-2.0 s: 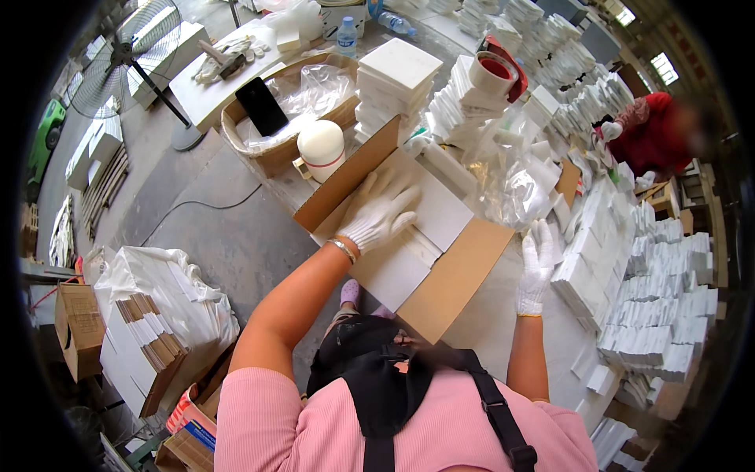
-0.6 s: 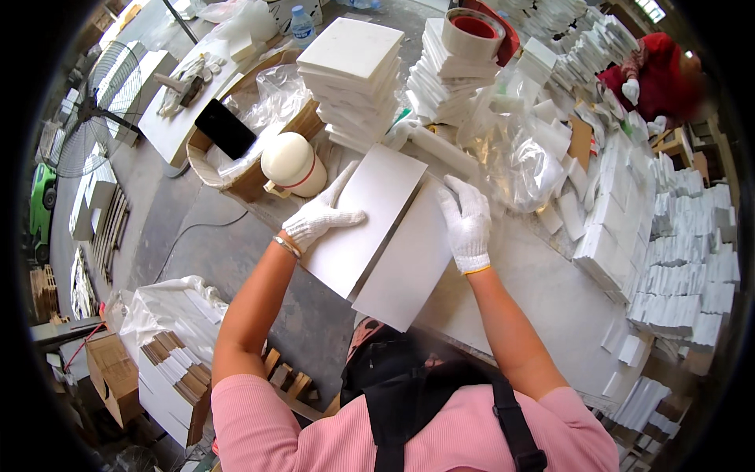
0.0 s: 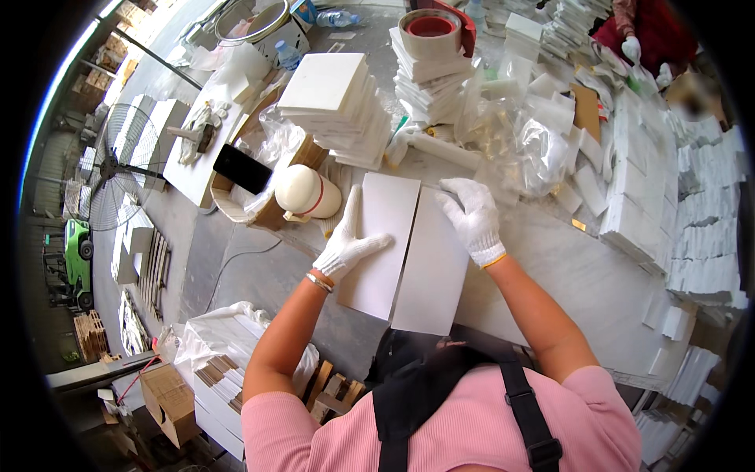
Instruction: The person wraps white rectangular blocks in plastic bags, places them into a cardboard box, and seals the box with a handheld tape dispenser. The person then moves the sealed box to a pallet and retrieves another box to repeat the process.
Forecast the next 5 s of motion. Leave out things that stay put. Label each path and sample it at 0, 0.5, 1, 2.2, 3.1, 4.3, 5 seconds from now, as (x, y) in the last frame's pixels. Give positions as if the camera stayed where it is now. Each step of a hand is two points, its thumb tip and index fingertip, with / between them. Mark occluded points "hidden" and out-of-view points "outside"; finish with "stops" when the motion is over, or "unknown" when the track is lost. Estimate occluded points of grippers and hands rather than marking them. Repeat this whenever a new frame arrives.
red handheld tape dispenser: (434, 32) (434, 32) (434, 32) (434, 32) (434, 32) (434, 32) (453, 36)
left hand: (389, 239)/(355, 186) (408, 214)/(399, 172) (411, 227)/(413, 183) (379, 285)/(399, 250) (434, 251)/(451, 207) (438, 268)/(457, 233) (442, 277)/(461, 243)
right hand: (439, 200)/(446, 183) (447, 198)/(458, 189) (455, 223)/(485, 201) (414, 286)/(457, 255) (410, 288)/(435, 264) (456, 295)/(469, 280) (469, 39)/(493, 17)

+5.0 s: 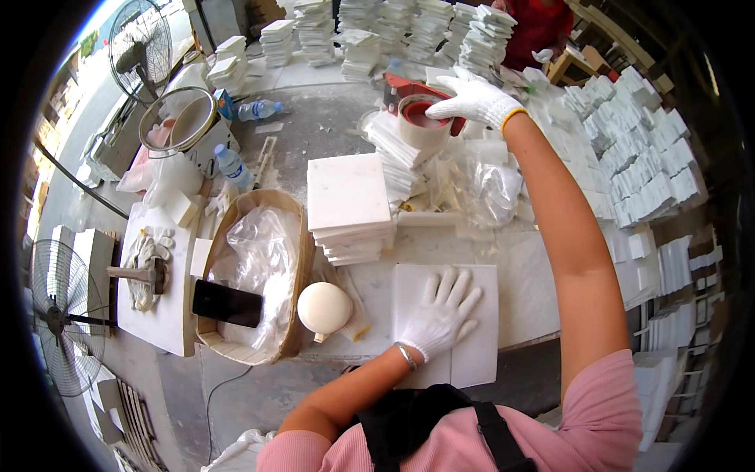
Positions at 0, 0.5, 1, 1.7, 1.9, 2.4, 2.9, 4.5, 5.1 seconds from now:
white cardboard box: (446, 326) (444, 325) (443, 328) (434, 330) (436, 329) (436, 329) (436, 329) (438, 321) (429, 315)
red handheld tape dispenser: (425, 113) (483, 144) (490, 337) (470, 350) (472, 353) (469, 358) (468, 358) (459, 313) (456, 311)
left hand: (474, 322)/(478, 288) (472, 318)/(475, 286) (465, 308)/(475, 280) (469, 306)/(476, 290) (479, 295)/(472, 287) (483, 324)/(473, 330) (489, 314)/(469, 331) (472, 255)/(475, 241) (437, 247)/(434, 245)
right hand: (433, 112)/(441, 84) (496, 139)/(484, 113) (495, 351)/(518, 307) (458, 366)/(499, 341) (460, 370)/(502, 347) (458, 372)/(501, 353) (457, 372)/(498, 353) (454, 342)/(467, 305) (453, 340)/(466, 303)

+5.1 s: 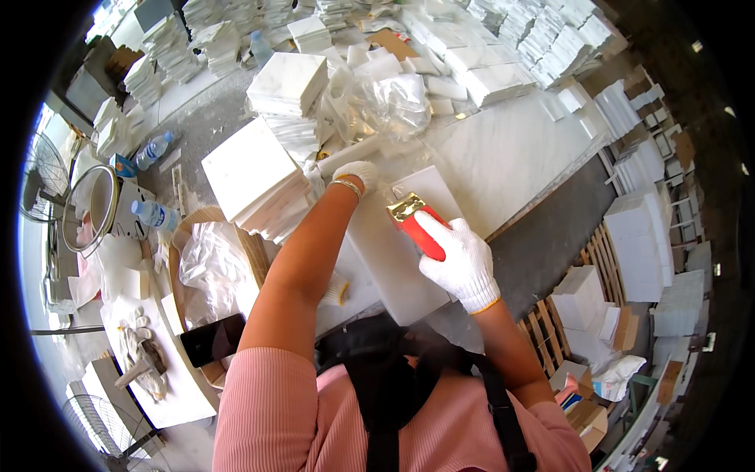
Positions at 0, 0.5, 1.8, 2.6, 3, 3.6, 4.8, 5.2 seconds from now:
white cardboard box: (401, 245) (401, 244) (418, 253) (418, 254) (419, 248) stops
red handheld tape dispenser: (419, 227) (418, 224) (469, 349) (450, 332) (444, 332) (444, 326) (495, 313) (508, 334)
left hand: (375, 180)/(372, 179) (406, 167)/(387, 184) (406, 271)/(473, 254) (411, 276)/(476, 254) (446, 299)/(480, 259) (441, 292)/(479, 260) (456, 327)/(481, 311) (453, 313)/(453, 283)
right hand: (431, 256)/(424, 214) (429, 257)/(422, 216) (472, 379)/(478, 347) (452, 360)/(456, 330) (441, 357)/(450, 327) (439, 349)/(452, 318) (495, 331)/(499, 305) (512, 347)/(517, 318)

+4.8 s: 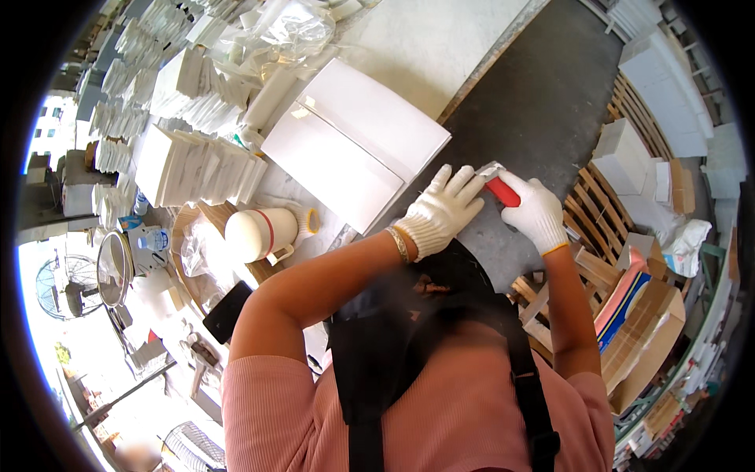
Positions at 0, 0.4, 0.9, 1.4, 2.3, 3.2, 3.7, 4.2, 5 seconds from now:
white cardboard box: (356, 144) (356, 144) (356, 144) (356, 144) (368, 148) (352, 160) (381, 195) (371, 188) (488, 122)
red handheld tape dispenser: (500, 186) (533, 209) (492, 93) (164, 57) (163, 79) (163, 79) (163, 79) (163, 79) hidden
left hand: (456, 217)/(478, 189) (445, 201)/(438, 168) (388, 246)/(393, 228) (359, 205)/(361, 184) (311, 99)/(304, 105) (305, 84)/(302, 93) (325, 118)/(345, 137) unknown
right hand: (510, 209)/(503, 176) (543, 224)/(538, 187) (519, 101)/(484, 59) (173, 40)/(173, 50) (480, 148)/(475, 152) (442, 162)/(402, 177) (447, 200)/(421, 192) (435, 186)/(420, 179) (548, 112)/(530, 107)

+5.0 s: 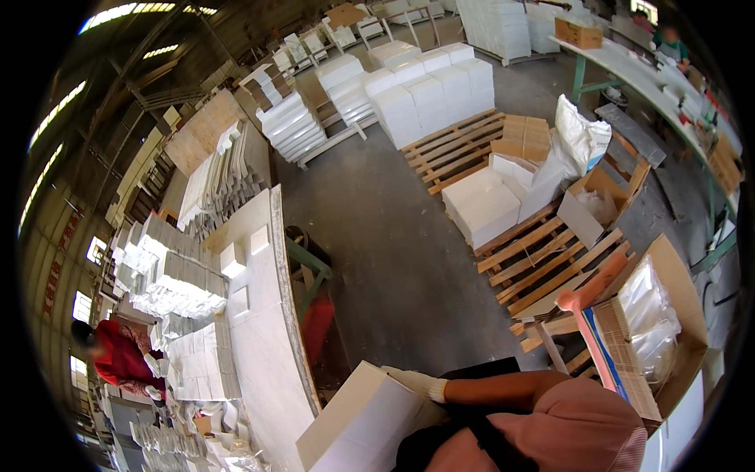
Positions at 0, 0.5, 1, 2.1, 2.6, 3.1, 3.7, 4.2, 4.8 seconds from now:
white cardboard box: (368, 427) (341, 308) (341, 212) (369, 109) (397, 72) (428, 53) (444, 50) (477, 59) (476, 67)
right hand: (383, 375)/(375, 378) (373, 273)/(372, 272) (363, 181)/(360, 195) (393, 105)/(392, 108) (418, 70)/(416, 74) (458, 53)/(451, 59) (469, 49)/(461, 58) (492, 62)/(488, 67) (487, 63)/(490, 72)

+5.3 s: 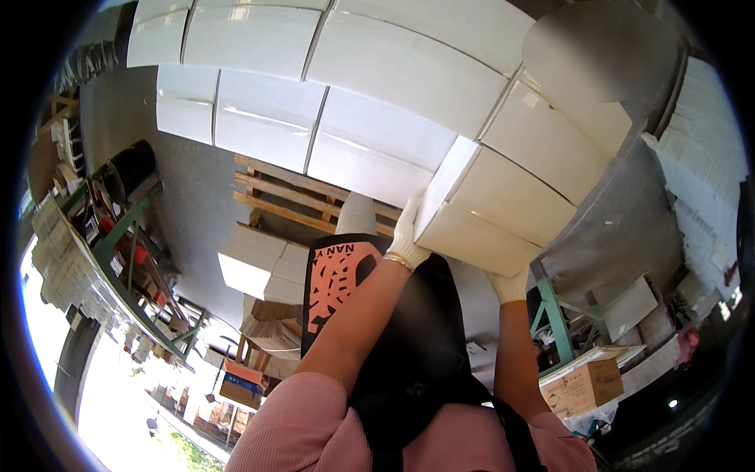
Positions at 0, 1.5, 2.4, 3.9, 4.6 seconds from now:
left hand: (414, 197)/(435, 195) (296, 274)/(298, 275) (319, 316)/(329, 308) (227, 289)/(234, 282) (220, 306)/(229, 297)
right hand: (481, 256)/(497, 234) (473, 238)/(476, 223) (389, 146)/(402, 127) (130, 166)/(138, 153) (148, 224)/(152, 219)

